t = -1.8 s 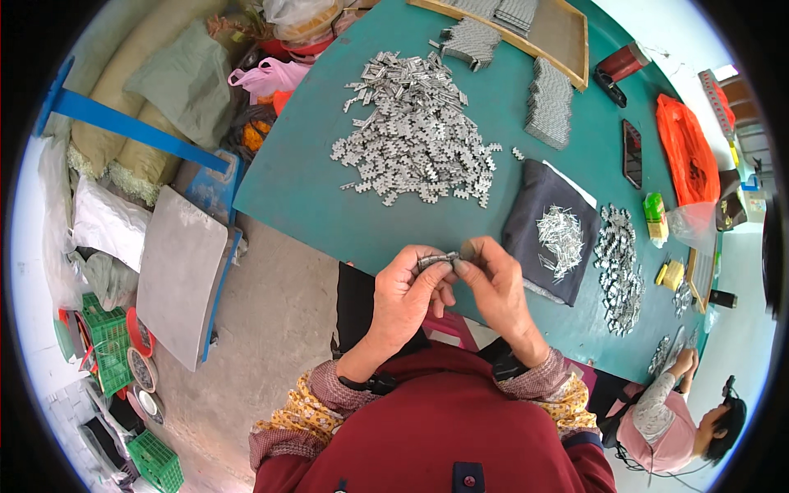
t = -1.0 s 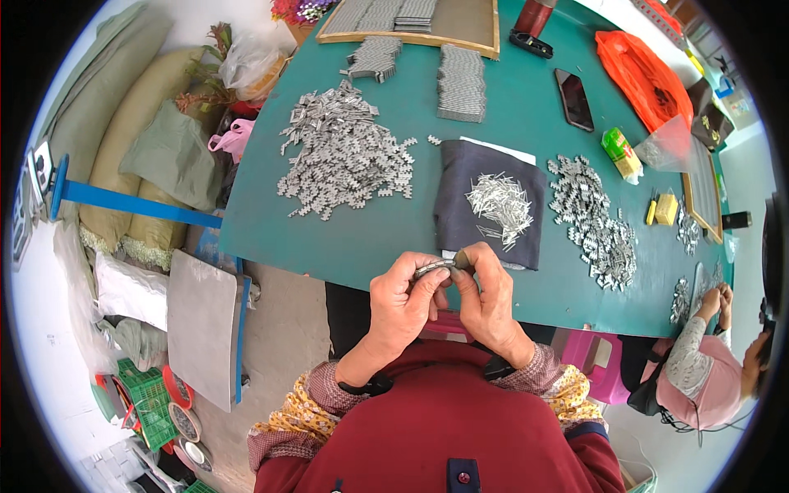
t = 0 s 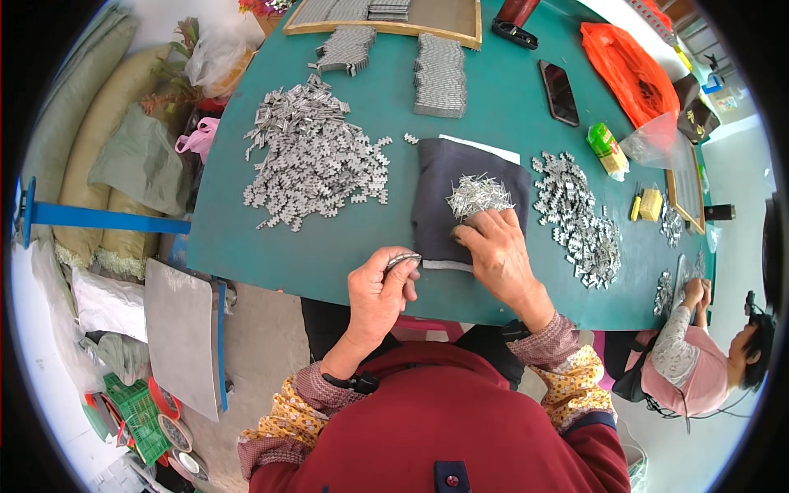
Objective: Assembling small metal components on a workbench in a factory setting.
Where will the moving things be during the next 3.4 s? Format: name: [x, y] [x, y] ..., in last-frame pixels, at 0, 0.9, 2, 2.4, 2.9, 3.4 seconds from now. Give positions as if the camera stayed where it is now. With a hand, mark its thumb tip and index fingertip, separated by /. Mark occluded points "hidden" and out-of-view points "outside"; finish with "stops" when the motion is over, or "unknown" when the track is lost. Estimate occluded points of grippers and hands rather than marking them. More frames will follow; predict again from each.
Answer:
metal watch band segment: [403, 259] [438, 268] [442, 273] [437, 273] [432, 272] [433, 266]
left hand: [410, 260]/[414, 259] [445, 272]/[446, 268] [448, 278]/[454, 273] [444, 276]/[447, 275] stops
right hand: [468, 241]/[461, 233] [457, 259]/[455, 257] [464, 291]/[463, 269] [469, 237]/[472, 234] [477, 232]/[477, 227] [486, 218]/[491, 218]

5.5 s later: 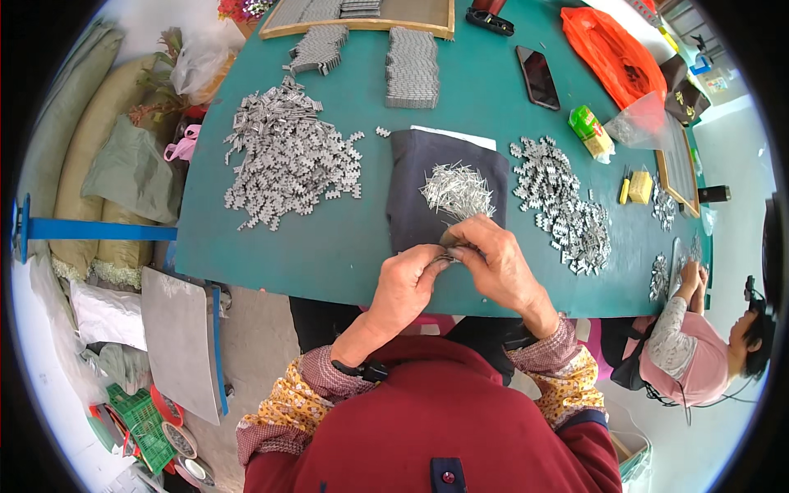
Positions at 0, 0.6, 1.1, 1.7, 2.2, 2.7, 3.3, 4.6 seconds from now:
metal watch band segment: [443, 256] [440, 259] [433, 263] [424, 258] [419, 258] [432, 263] [431, 266] [434, 274]
left hand: [444, 262]/[443, 256] [442, 262]/[446, 256] [442, 268]/[448, 268] [433, 263]/[437, 263] [429, 261]/[433, 262] [445, 265]/[446, 272] [447, 268]/[450, 274] [448, 277]/[448, 288]
right hand: [459, 251]/[451, 241] [461, 253]/[451, 241] [455, 275]/[446, 251] [453, 240]/[452, 227] [463, 218]/[465, 210] [443, 248]/[438, 245] [444, 252]/[438, 251] [452, 273]/[452, 262]

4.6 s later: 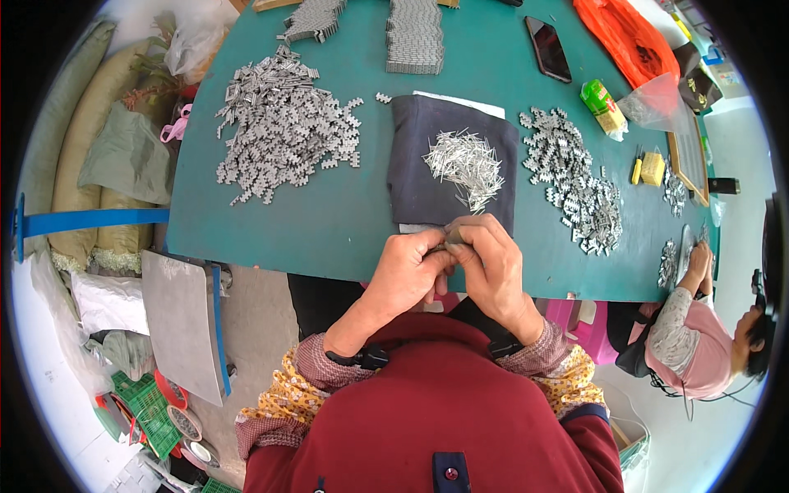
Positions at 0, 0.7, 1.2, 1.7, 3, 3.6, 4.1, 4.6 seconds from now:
metal watch band segment: [438, 248] [462, 274] [465, 296] [449, 280] [464, 264] [459, 261] [464, 267] hidden
left hand: [452, 252]/[453, 263] [469, 283]/[473, 284] [475, 314]/[483, 294] [460, 289]/[462, 285] [476, 281]/[481, 263] [473, 269]/[476, 268] [474, 273]/[477, 272] unknown
right hand: [457, 247]/[458, 235] [482, 284]/[479, 261] [481, 300]/[490, 283] [556, 236]/[562, 229] [548, 258]/[550, 250] [572, 270]/[577, 267] [549, 194]/[560, 166] [551, 239]/[549, 214]

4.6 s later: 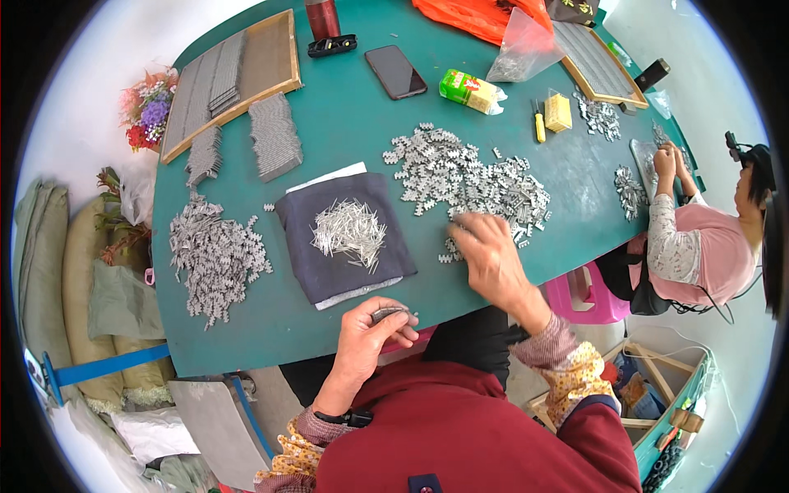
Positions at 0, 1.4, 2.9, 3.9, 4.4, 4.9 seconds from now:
metal watch band segment: hidden [390, 312] [401, 307] [407, 307] stops
small metal link: hidden hidden [476, 258] [454, 283] [432, 302] hidden
right hand: [468, 248]/[452, 227] [449, 277]/[458, 274] [479, 265]/[483, 257] [456, 288]/[466, 280] [438, 305]/[438, 299] [470, 265]/[472, 257]

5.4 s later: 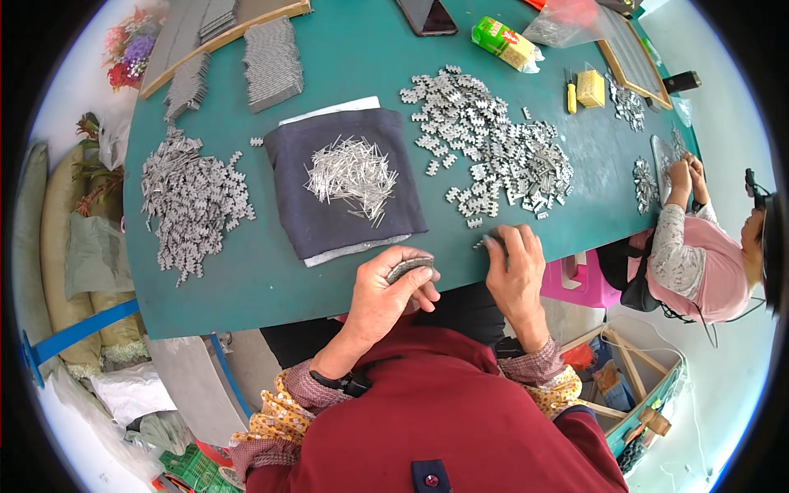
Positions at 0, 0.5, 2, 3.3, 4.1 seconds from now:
metal watch band segment: [409, 265] [411, 266] [324, 265] [357, 261] [359, 259]
left hand: [425, 266]/[429, 260] [430, 273]/[431, 262] [341, 261]/[346, 255] [375, 259]/[376, 253] [375, 259]/[377, 253]
right hand: [487, 242]/[495, 236] [475, 246]/[486, 243] [395, 224]/[399, 213] [375, 239]/[377, 233] [377, 236]/[380, 236]

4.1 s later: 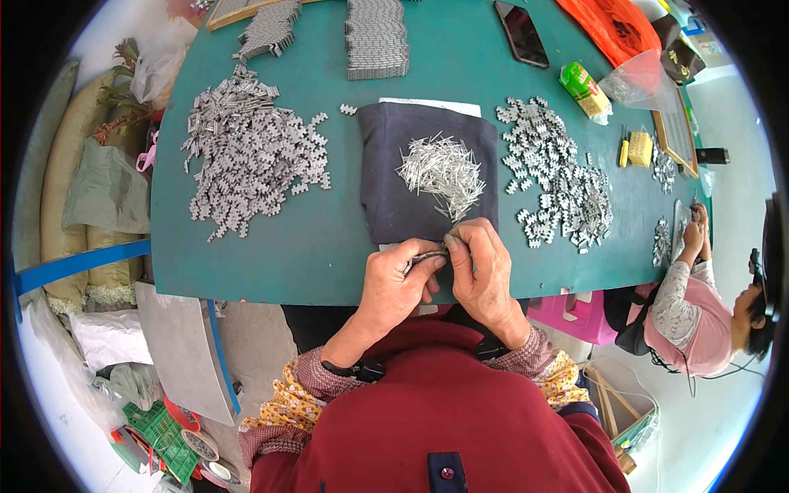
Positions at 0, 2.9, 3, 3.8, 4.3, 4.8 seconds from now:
metal watch band segment: [427, 255] [412, 255] stops
left hand: [440, 258]/[442, 253] [424, 258]/[429, 254] stops
right hand: [453, 238]/[457, 239] [432, 238]/[431, 236] [430, 242]/[430, 239] [440, 205]/[437, 191] [425, 244]/[425, 238] [427, 251]/[425, 245]

